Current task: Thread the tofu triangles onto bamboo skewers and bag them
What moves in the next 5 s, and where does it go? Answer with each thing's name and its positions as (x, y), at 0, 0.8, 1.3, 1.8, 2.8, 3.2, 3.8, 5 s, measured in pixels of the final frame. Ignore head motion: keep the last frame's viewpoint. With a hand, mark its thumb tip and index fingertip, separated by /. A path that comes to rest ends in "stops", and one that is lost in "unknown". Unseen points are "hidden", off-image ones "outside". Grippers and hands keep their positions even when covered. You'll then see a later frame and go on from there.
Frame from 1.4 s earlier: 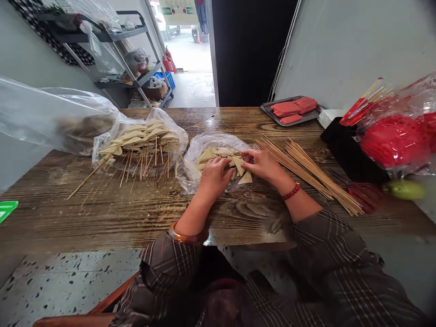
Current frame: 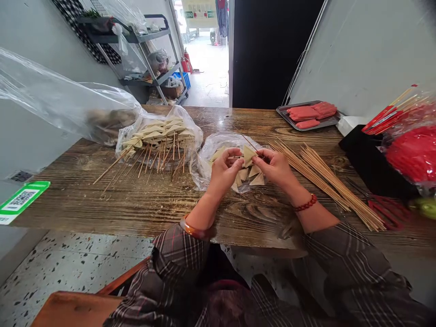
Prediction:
bamboo skewer: (252, 147) (251, 154) (244, 157) (237, 162) (237, 167) stops
tofu triangle: (248, 154) (238, 156) (224, 151) stops
left hand: (245, 160)/(242, 153) (243, 157)/(241, 156) (225, 150)/(225, 147) (220, 151)/(221, 144) (217, 152)/(220, 144) (218, 152)/(220, 144) (221, 151)/(221, 143) (226, 149)/(231, 151)
right hand: (252, 159)/(250, 160) (262, 148)/(254, 144) (255, 162)/(248, 163) (250, 176)/(237, 164) (250, 176)/(238, 168) stops

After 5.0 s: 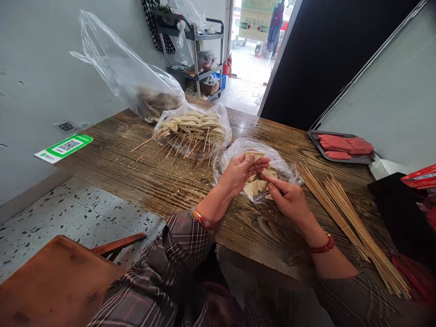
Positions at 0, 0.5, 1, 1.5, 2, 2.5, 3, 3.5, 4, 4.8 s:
bamboo skewer: (261, 174) (262, 174) (263, 174) (263, 175) (264, 175) (265, 176) (268, 173) (265, 176) (264, 175) (275, 159)
tofu triangle: (254, 156) (255, 158) (256, 159) (258, 160) (259, 161) (260, 157) (259, 159) (259, 162) (258, 162) (277, 165)
left hand: (257, 154)/(261, 157) (261, 157)/(263, 163) (263, 158)/(266, 164) (265, 159)/(269, 163) (266, 161)/(271, 167) (263, 156)/(267, 159) (246, 149)/(258, 151) (256, 151)/(264, 156) (258, 153)/(264, 156) (254, 180)/(255, 182)
right hand: (269, 186)/(259, 176) (270, 186)/(261, 174) (271, 185)/(261, 175) (271, 185)/(261, 176) (270, 185)/(260, 176) (270, 183)/(264, 179) (272, 183)/(269, 179) (268, 184)/(262, 181) (270, 184)/(262, 178) (280, 174)/(273, 175)

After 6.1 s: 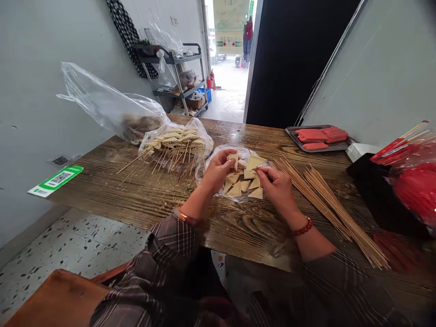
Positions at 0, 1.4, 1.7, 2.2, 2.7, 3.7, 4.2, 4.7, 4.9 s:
bamboo skewer: (254, 168) (250, 185) stops
tofu triangle: (254, 163) (249, 181) stops
left hand: (237, 160)/(237, 153) (228, 159)/(231, 157) (228, 161)/(230, 155) (227, 163)/(230, 157) (228, 164)/(230, 158) (232, 162)/(234, 158) (235, 162)/(235, 159) (234, 160)/(235, 157) (234, 158)/(240, 161)
right hand: (258, 172)/(254, 172) (255, 190)/(251, 189) stops

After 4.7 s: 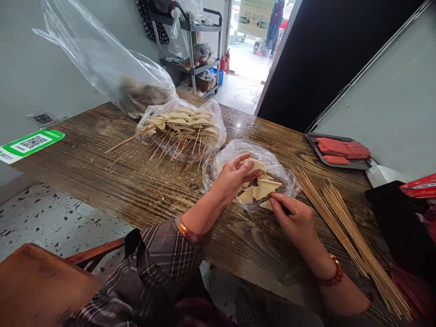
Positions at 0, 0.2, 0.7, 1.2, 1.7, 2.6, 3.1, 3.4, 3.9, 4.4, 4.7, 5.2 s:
bamboo skewer: (268, 193) (267, 193) (267, 192) (267, 192) (268, 192) (266, 191) (266, 190) (266, 191) (269, 193) (286, 172) (285, 177) (283, 178)
tofu triangle: (266, 187) (265, 189) (265, 188) (265, 187) (266, 187) (261, 182) (262, 182) (262, 182) (266, 187) (289, 175) (286, 175) (285, 176)
tofu triangle: (256, 166) (255, 166) (256, 166) (258, 168) (260, 171) (257, 167) (256, 167) (257, 167) (262, 173) (285, 161) (283, 162) (281, 163)
left hand: (255, 161)/(254, 156) (257, 160)/(260, 163) (258, 160)/(264, 167) (261, 163)/(269, 170) (265, 167)/(269, 172) (258, 163)/(266, 167) (263, 167)/(269, 170) (265, 168)/(272, 172) (271, 174)/(275, 176) (258, 166)/(259, 167) (254, 192)/(262, 187) (249, 190)/(251, 192)
right hand: (272, 200)/(266, 197) (271, 202)/(265, 197) (271, 201)/(264, 197) (271, 201)/(264, 197) (272, 200)/(265, 197) (271, 200)/(263, 196) (270, 200)/(263, 197) (271, 200)/(264, 197) (271, 197)/(265, 199) (291, 188)/(284, 185) (289, 188)/(281, 184) (288, 188)/(280, 185)

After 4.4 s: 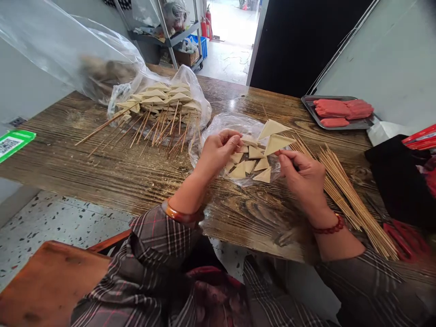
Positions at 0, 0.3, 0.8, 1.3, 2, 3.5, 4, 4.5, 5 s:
bamboo skewer: (275, 141) (273, 146) (272, 148) (271, 150) (255, 165) stops
tofu triangle: (277, 144) (275, 144) (273, 145) (271, 147) (254, 161) stops
tofu triangle: (272, 129) (270, 131) (268, 131) (266, 133) (245, 149) stops
left hand: (244, 139)/(245, 140) (244, 168)/(252, 162) (239, 166)/(241, 167) (233, 136)/(226, 132) (228, 135)/(229, 127) (220, 133)/(225, 124) (221, 132)/(227, 125) (222, 133)/(228, 126) (225, 130)/(227, 123)
right hand: (280, 157)/(273, 155) (278, 157)/(271, 155) (277, 158)/(269, 156) (275, 161)/(268, 159) (261, 172)/(255, 172) stops

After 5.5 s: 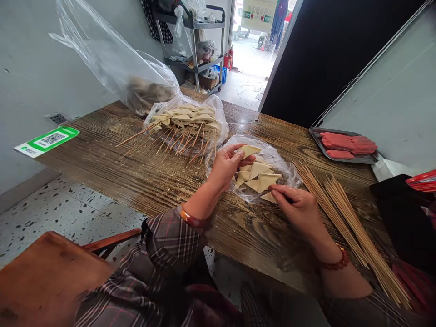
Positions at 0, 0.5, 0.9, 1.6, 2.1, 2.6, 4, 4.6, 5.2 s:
left hand: (248, 151)/(248, 146) (244, 146)/(249, 148) (245, 150)/(251, 153) (252, 154)/(254, 153) (250, 153)/(252, 151) (253, 154)/(255, 154) (248, 151)/(254, 154) (244, 151)/(253, 153) (249, 153)/(257, 155)

